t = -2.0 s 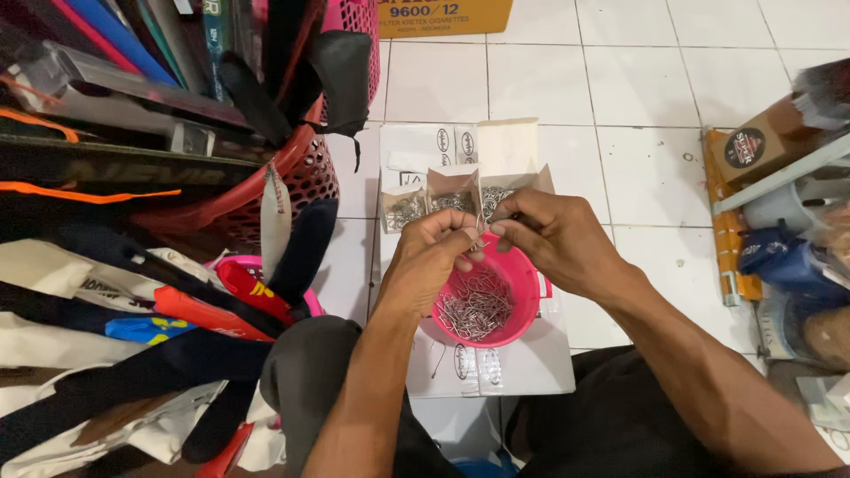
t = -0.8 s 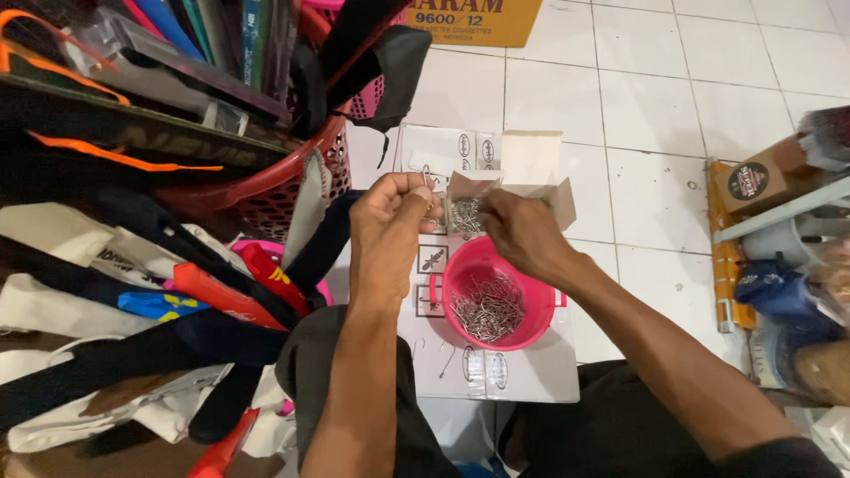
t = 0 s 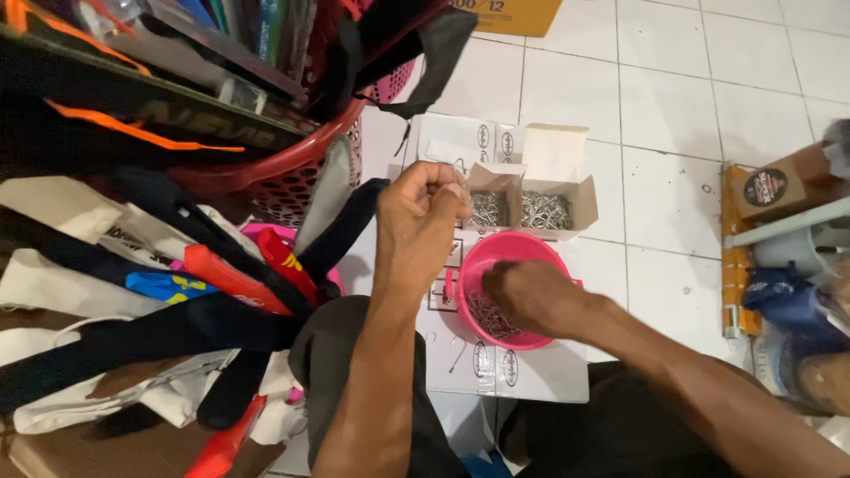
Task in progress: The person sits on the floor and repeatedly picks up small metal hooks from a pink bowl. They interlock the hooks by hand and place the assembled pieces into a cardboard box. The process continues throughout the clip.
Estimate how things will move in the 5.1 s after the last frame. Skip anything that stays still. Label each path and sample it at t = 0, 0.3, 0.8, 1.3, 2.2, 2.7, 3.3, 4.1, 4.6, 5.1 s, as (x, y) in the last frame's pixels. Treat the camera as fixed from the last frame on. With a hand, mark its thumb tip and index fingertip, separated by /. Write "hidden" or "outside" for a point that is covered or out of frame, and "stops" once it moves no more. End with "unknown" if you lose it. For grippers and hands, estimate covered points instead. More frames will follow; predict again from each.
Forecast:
silver metal hook: (461, 178) (459, 185) (472, 190) (479, 194) (527, 225) (529, 230) (487, 196) (490, 197) (488, 194) (521, 221)
silver metal hook: hidden hidden hidden (496, 283) (541, 236) (536, 225) (505, 207) hidden hidden hidden
left hand: (453, 193)/(465, 188) (452, 197)/(463, 192) (463, 200)/(473, 199) (472, 204)/(480, 202) (526, 231)/(535, 226) (528, 233)/(534, 229) (483, 203)/(490, 198) (484, 203)/(491, 200) (484, 203)/(492, 201) (518, 229)/(526, 227)
right hand: (504, 300)/(499, 295) (493, 307)/(500, 314) (509, 304)/(499, 292) (523, 290)/(511, 287) (551, 227)/(547, 231) (541, 216)/(541, 221) (515, 214)/(510, 212) (491, 303)/(494, 305) (504, 300)/(499, 306) (556, 244)/(547, 252)

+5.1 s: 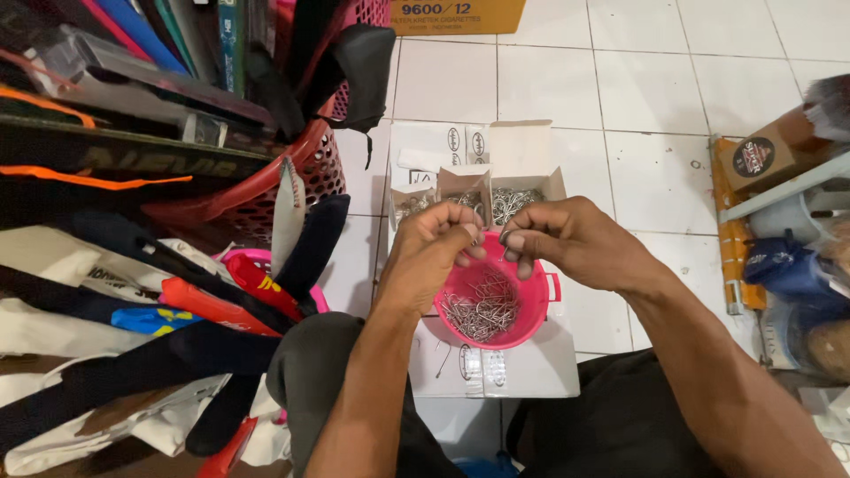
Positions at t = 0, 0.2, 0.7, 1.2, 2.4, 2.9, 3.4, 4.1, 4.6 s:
silver metal hook: (477, 222) (490, 233) (491, 234) (489, 234) (406, 184) (427, 194) (431, 197) (447, 204) (450, 212)
left hand: (473, 230)/(483, 226) (489, 241)/(497, 236) (490, 241)/(495, 236) (484, 241)/(491, 234) (404, 198)/(412, 191) (422, 204)/(429, 204) (423, 212)/(437, 209) (435, 218)/(448, 213) (444, 222)/(457, 218)
right hand: (511, 241)/(505, 250) (511, 241)/(505, 248) (505, 236)/(498, 239) (501, 234)/(495, 237) (474, 283)/(471, 283) (468, 307)/(479, 312) (475, 297)/(476, 287) (499, 267)/(493, 263) (503, 249)/(503, 253)

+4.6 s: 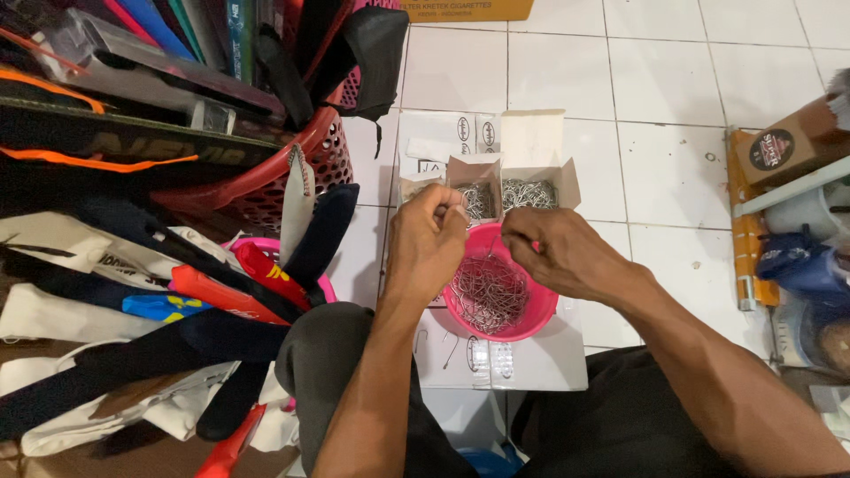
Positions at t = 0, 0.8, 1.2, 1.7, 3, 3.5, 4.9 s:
silver metal hook: (461, 203) (497, 225) (499, 223) (490, 210) (499, 234) (498, 234) (470, 215)
silver metal hook: (494, 247) (519, 213) (521, 213) (519, 218) (510, 238) (523, 225) (494, 219)
left hand: (454, 213)/(467, 208) (491, 229)/(502, 230) (495, 226)/(504, 229) (486, 214)/(494, 213) (505, 242)/(514, 243) (496, 237)/(507, 236) (470, 210)/(480, 209)
right hand: (514, 241)/(514, 245) (540, 208)/(534, 221) (542, 204)/(537, 216) (543, 212)/(538, 221) (531, 232)/(521, 239) (545, 218)/(532, 224) (501, 220)/(497, 212)

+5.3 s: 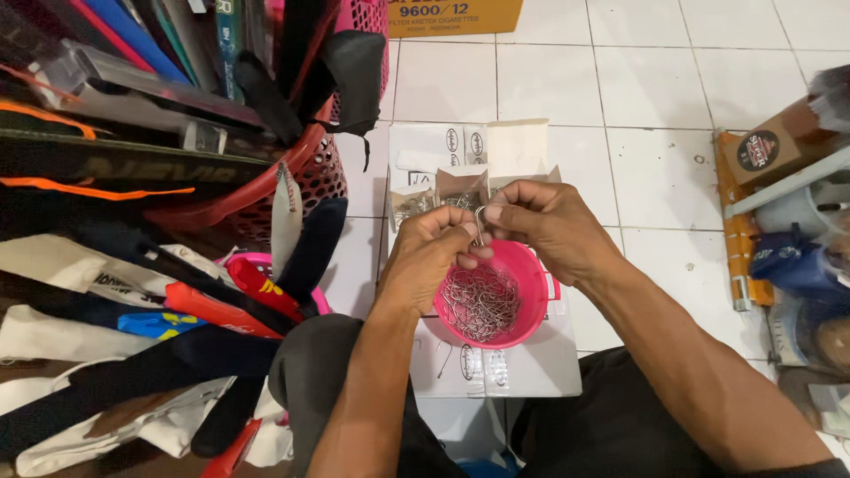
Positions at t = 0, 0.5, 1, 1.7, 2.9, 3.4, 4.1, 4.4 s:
silver metal hook: (477, 224) (474, 224) (436, 205) (434, 203) (472, 228) hidden hidden hidden
silver metal hook: (482, 222) (479, 222) (474, 205) hidden hidden hidden hidden hidden
tangled bunch of silver hooks: hidden hidden hidden hidden (506, 266) (501, 275) (494, 253) (501, 242)
left hand: (474, 227)/(481, 226) (471, 226)/(480, 225) (430, 209)/(440, 209) (430, 208)/(441, 207) (464, 230)/(476, 229) (491, 254)/(502, 251) (478, 240)/(489, 235) (470, 237)/(478, 235)
right hand: (482, 213)/(488, 213) (477, 211)/(482, 212) (476, 206)/(478, 204) (481, 296)/(479, 300) (515, 252)/(506, 260) (515, 251)/(505, 254) (493, 288)/(485, 253) (503, 266)/(495, 237)

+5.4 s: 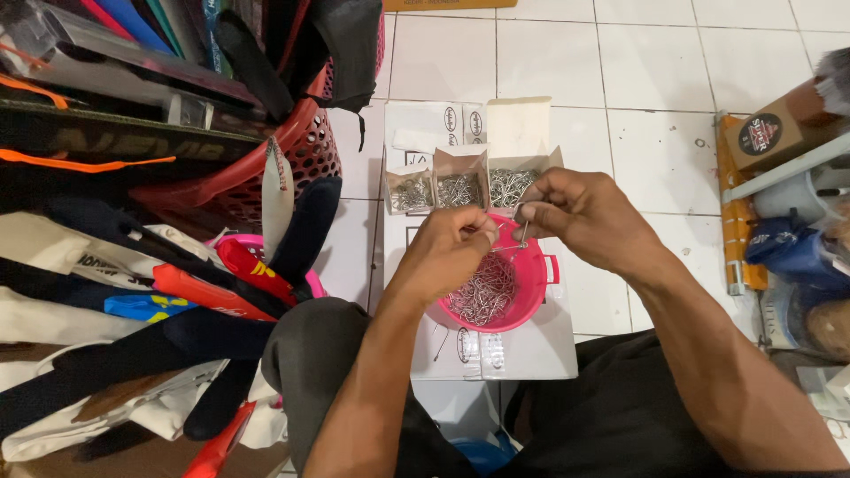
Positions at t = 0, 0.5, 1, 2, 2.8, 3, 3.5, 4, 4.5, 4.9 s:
silver metal hook: hidden hidden hidden hidden (472, 189) (468, 185) (457, 181) (454, 181) stops
tangled bunch of silver hooks: (513, 232) (525, 226) (518, 228) (518, 224) (490, 213) (491, 212) (487, 210) (488, 206) (486, 204) (483, 198)
left hand: (483, 247)/(498, 244) (493, 240)/(504, 237) (497, 237)/(507, 239) (502, 239)/(513, 238) (480, 207)/(491, 202) (474, 204)/(484, 198) (465, 199)/(475, 194) (460, 197)/(470, 194) (466, 197)/(474, 191) (457, 192)/(465, 187)
right hand: (524, 212)/(520, 206) (534, 197)/(533, 193) (523, 204)/(523, 200) (524, 200)/(525, 200) (489, 252)/(480, 245) (490, 243)/(489, 246) (496, 251)/(494, 241) (514, 237)/(510, 245) (503, 229)/(495, 239) (516, 223)/(501, 231)

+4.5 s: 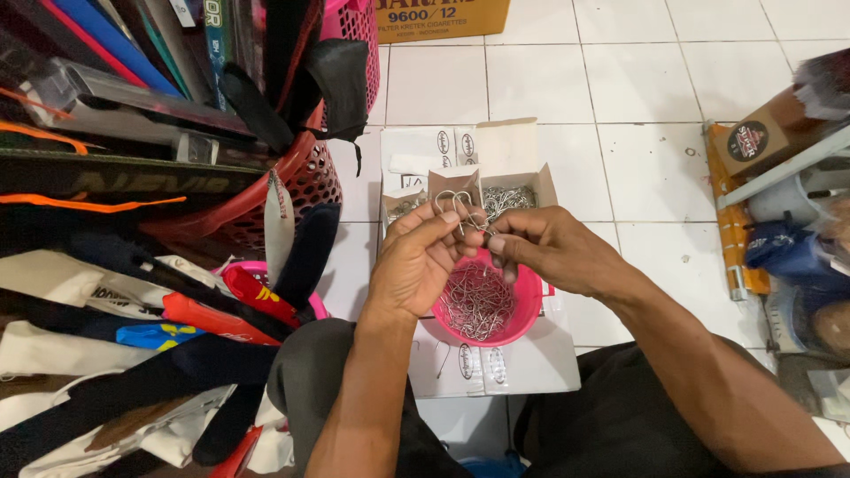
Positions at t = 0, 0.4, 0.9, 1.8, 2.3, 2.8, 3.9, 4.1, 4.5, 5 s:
silver metal hook: (448, 204) (443, 207) (450, 212) (459, 216) (465, 220) (462, 224) (463, 211) (466, 209) (466, 213) (458, 232)
tangled bunch of silver hooks: (475, 222) (472, 217) (474, 221) (481, 225) (492, 224) (490, 224) (493, 232) (499, 232) (488, 234) (482, 236)
left hand: (456, 216)/(463, 211) (448, 212)/(455, 207) (458, 215)/(466, 211) (470, 222)/(475, 219) (476, 230)/(481, 225) (477, 237)/(484, 234) (474, 228)/(468, 206) (467, 220)/(449, 185) (459, 223)/(468, 210) (459, 240)/(467, 234)
right hand: (493, 245)/(486, 255) (505, 239)/(492, 247) (500, 232)/(491, 227) (501, 237)/(494, 236) (511, 221)/(505, 217) (512, 217)/(504, 217) (505, 240)/(490, 232) (513, 234)/(498, 229) (502, 242)/(487, 238) (509, 256)/(502, 251)

